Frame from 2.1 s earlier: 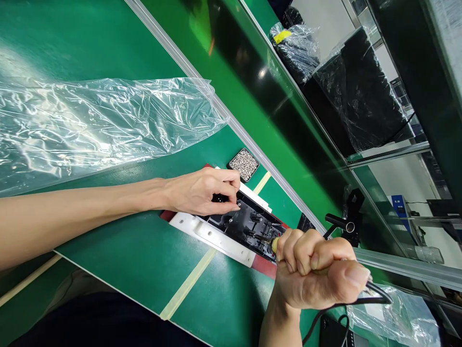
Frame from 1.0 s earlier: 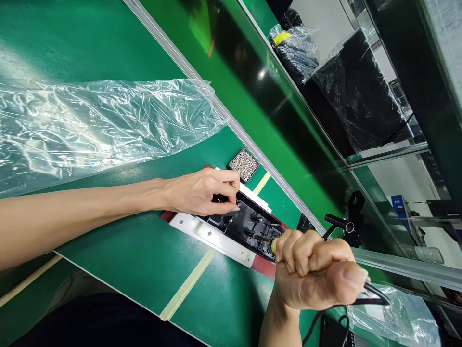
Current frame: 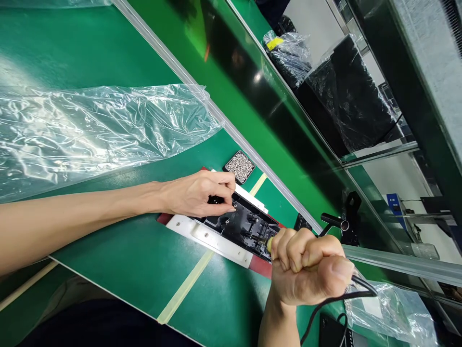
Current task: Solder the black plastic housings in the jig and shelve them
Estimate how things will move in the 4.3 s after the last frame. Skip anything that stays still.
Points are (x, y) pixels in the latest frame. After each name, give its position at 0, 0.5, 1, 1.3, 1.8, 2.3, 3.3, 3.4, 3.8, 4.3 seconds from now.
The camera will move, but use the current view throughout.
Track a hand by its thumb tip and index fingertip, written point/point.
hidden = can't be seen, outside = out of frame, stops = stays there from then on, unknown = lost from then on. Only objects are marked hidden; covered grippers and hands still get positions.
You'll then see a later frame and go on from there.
yellow-handled soldering iron: (271, 246) (273, 246) (278, 246) (282, 246) (279, 243) (302, 247) (281, 242) (279, 242) (274, 242) (272, 242)
right hand: (336, 255)/(311, 267) (338, 258)/(311, 271) (331, 248)/(313, 263) (331, 238)/(315, 257) (329, 236)/(315, 257) (386, 249)/(354, 270) (343, 241)/(321, 264) (342, 243)/(319, 265) (336, 239)/(314, 263) (332, 241)/(312, 265)

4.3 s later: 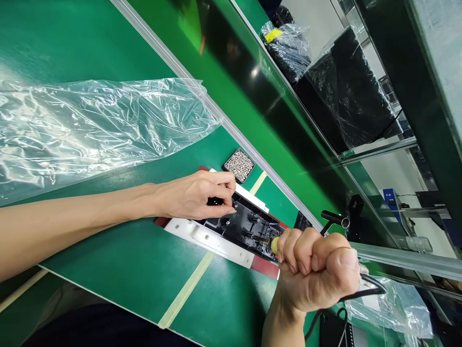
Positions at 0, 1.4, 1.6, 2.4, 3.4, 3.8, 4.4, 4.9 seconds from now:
yellow-handled soldering iron: (276, 246) (275, 247) (276, 247) (290, 248) (300, 228) (294, 227) (292, 225) (291, 224)
right hand: (340, 245)/(318, 269) (339, 247)/(318, 269) (338, 248)/(317, 269) (354, 245)/(337, 270) (394, 229)/(343, 240) (377, 223)/(333, 242) (369, 221)/(331, 242) (362, 216)/(326, 236)

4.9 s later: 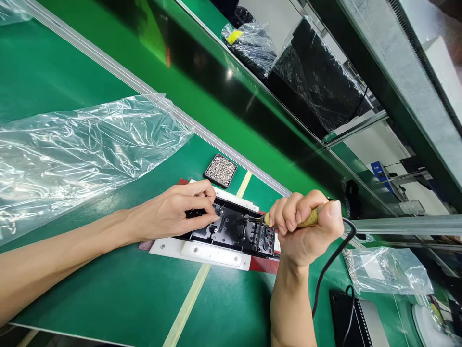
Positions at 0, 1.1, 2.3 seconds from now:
yellow-handled soldering iron: (269, 219) (287, 220) (274, 218)

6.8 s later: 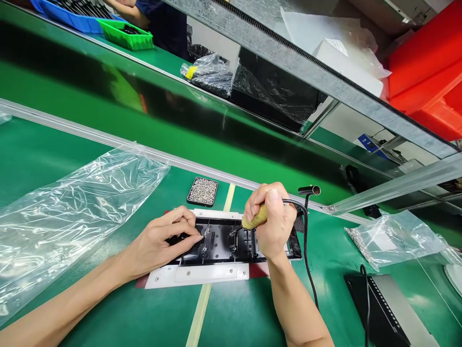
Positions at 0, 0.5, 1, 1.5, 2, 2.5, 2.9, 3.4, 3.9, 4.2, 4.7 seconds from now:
yellow-handled soldering iron: (254, 219) (252, 219) (251, 219) (252, 220) (256, 221) (262, 214) (264, 216) (256, 214) stops
left hand: (196, 232)/(199, 239) (196, 233)/(200, 239) (196, 233)/(200, 238) (195, 234)/(199, 239) (196, 234)/(201, 234) (275, 202)/(280, 186) (298, 204)/(293, 211) (286, 204)/(284, 213) (287, 205)/(286, 212) stops
right hand: (270, 192)/(258, 208) (265, 192)/(257, 209) (265, 190)/(258, 210) (264, 191)/(259, 208) (261, 191)/(258, 210) (260, 194)/(258, 213) (260, 196)/(264, 219) (250, 193)/(264, 220) (250, 193)/(265, 218) (250, 193)/(266, 218) (249, 194)/(268, 221)

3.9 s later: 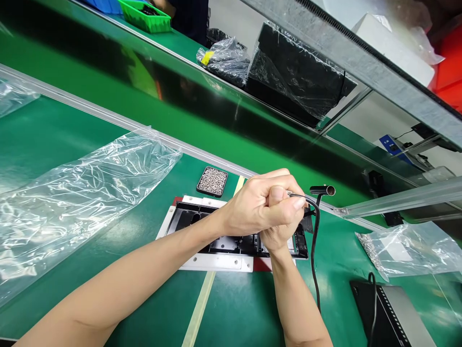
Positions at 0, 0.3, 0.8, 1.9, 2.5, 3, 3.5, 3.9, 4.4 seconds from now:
right hand: (264, 186)/(277, 215) (265, 186)/(278, 215) (263, 188)/(280, 218) (275, 187)/(278, 218) (273, 192)/(280, 220) (272, 193)/(279, 219) (271, 188)/(278, 220) (267, 199)/(280, 219) (271, 191)/(280, 219)

